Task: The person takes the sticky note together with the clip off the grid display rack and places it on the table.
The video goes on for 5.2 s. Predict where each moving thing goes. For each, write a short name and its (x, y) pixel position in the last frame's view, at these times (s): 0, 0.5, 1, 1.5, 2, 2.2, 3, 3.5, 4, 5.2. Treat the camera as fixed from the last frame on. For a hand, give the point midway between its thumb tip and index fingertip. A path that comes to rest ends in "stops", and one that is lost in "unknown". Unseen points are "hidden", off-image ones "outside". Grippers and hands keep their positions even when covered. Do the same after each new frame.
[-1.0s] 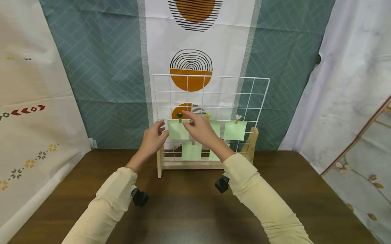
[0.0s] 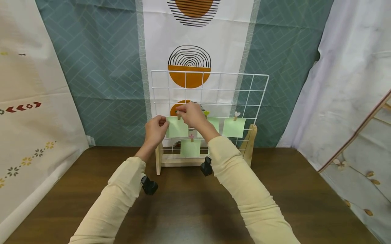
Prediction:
light green sticky note: (177, 127) (178, 128) (177, 128) (177, 127) (178, 129) (177, 129) (172, 154) (167, 172) (156, 184) (145, 189)
green heart clip: (179, 115) (179, 115) (179, 115) (180, 112) (184, 116) (185, 119) (205, 137) (219, 154) (237, 170) (261, 180)
left hand: (165, 121) (166, 121) (166, 121) (165, 121) (165, 123) (164, 125) (160, 147) (154, 164) (144, 176) (133, 182)
right hand: (174, 111) (174, 111) (174, 112) (175, 108) (180, 112) (182, 117) (201, 135) (216, 153) (235, 167) (257, 177)

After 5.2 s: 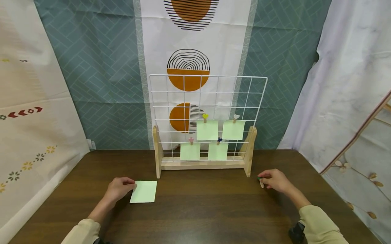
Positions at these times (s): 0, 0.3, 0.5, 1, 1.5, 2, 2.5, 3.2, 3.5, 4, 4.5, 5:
left hand: (132, 186) (133, 186) (132, 186) (131, 186) (128, 174) (146, 159) (165, 145) (183, 129) (191, 128) (196, 126) stops
right hand: (258, 180) (258, 179) (259, 178) (260, 176) (256, 158) (240, 141) (227, 131) (213, 114) (206, 113) (202, 113) stops

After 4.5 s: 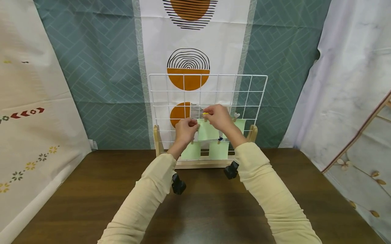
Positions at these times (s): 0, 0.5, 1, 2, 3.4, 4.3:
light green sticky note: (208, 130) (207, 130) (207, 130) (198, 144) (177, 183) (168, 189)
yellow heart clip: (205, 117) (205, 116) (208, 112) (219, 127) (254, 160) (268, 179)
left hand: (197, 124) (196, 124) (196, 125) (185, 139) (166, 177) (157, 183)
right hand: (201, 114) (202, 114) (205, 110) (216, 124) (252, 157) (266, 177)

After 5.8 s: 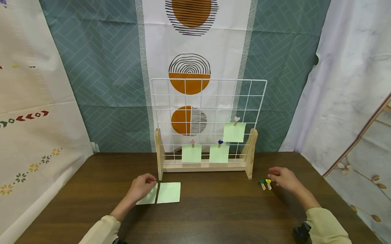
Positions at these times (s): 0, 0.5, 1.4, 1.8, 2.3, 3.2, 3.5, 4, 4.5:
left hand: (153, 183) (159, 171) (189, 138) (206, 127) (219, 128) (224, 127) stops
right hand: (268, 174) (266, 161) (253, 132) (246, 120) (236, 116) (234, 118) (234, 117) stops

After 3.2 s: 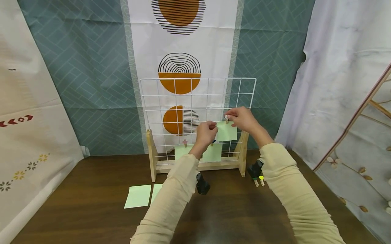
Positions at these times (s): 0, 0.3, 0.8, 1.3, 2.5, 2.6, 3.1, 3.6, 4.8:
light green sticky note: (227, 131) (227, 132) (228, 132) (226, 132) (198, 149) (197, 151) (195, 168) (192, 181) (185, 190)
white heart clip: (227, 119) (227, 118) (226, 118) (227, 116) (236, 132) (237, 133) (245, 145) (256, 158) (267, 178)
left hand: (216, 126) (216, 126) (216, 125) (215, 126) (186, 145) (184, 148) (182, 163) (181, 175) (173, 185)
right hand: (225, 116) (225, 116) (224, 114) (225, 113) (234, 129) (236, 131) (243, 142) (255, 156) (266, 177)

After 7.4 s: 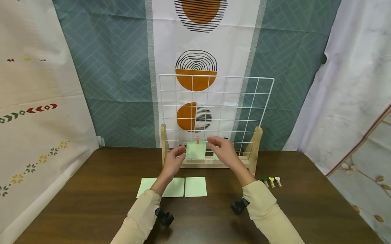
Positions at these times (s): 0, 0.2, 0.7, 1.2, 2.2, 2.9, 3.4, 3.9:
pink heart clip: (197, 140) (197, 140) (198, 139) (198, 139) (197, 139) (197, 137) (208, 134) (224, 138)
right hand: (206, 142) (203, 139) (197, 137) (194, 136) (194, 136) (194, 135) (205, 132) (222, 135)

